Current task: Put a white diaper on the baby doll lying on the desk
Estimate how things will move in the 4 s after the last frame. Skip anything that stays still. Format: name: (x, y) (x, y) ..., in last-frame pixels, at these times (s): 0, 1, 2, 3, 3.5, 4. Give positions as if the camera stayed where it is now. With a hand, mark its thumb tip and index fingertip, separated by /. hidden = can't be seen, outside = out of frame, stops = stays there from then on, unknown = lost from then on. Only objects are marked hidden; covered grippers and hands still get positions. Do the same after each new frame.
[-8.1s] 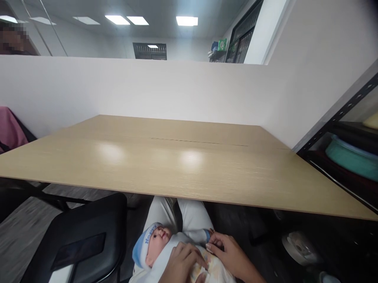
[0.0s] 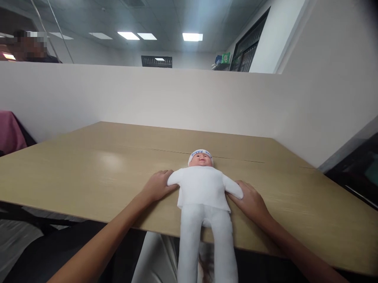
baby doll in white outfit: (204, 200) (198, 161) (196, 159) (198, 157) stops
left hand: (178, 185)/(173, 180) (174, 157)/(171, 151) (168, 157)/(165, 149) unknown

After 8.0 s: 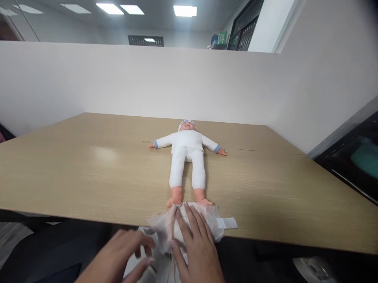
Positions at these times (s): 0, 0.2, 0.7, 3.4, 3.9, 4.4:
white diaper: (184, 234) (184, 233) (184, 233) (184, 175) stops
left hand: (152, 275)/(152, 252) (152, 194)/(169, 177) (188, 196)/(201, 192) (177, 176)/(180, 161) (157, 184)/(172, 177) (171, 191)/(174, 176)
right hand: (174, 240)/(176, 211) (177, 238)/(176, 211) (181, 239)/(176, 213) unknown

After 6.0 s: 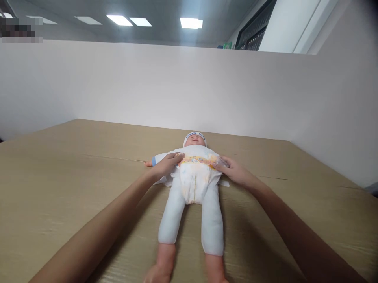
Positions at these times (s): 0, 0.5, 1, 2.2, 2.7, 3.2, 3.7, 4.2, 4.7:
white diaper: (196, 178) (194, 178) (192, 187) (193, 191) (192, 192) (193, 193) (193, 193) (192, 194) (193, 190)
left hand: (187, 155)/(178, 164) (185, 155)/(182, 164) (183, 161)/(184, 171) (224, 189)/(214, 172) (221, 189)/(214, 172) (220, 188)/(214, 170) (220, 187)/(215, 169) (220, 187)/(215, 169) (162, 180)/(163, 175)
right hand: (213, 163)/(212, 162) (212, 165)/(208, 155) (208, 177)/(202, 162) (226, 183)/(232, 193) (218, 169)/(225, 180) (210, 168)/(216, 179) (209, 169)/(215, 175) (221, 191)/(210, 174) (221, 196)/(212, 174)

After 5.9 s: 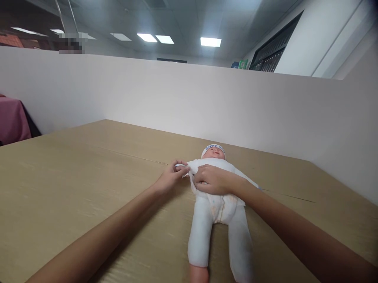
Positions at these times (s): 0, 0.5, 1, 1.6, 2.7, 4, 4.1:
left hand: (193, 168)/(187, 167) (212, 165)/(204, 163) (210, 165)/(210, 164) (208, 171)/(204, 173) (217, 186)/(213, 188) (213, 217)/(213, 215) (212, 216)/(212, 214)

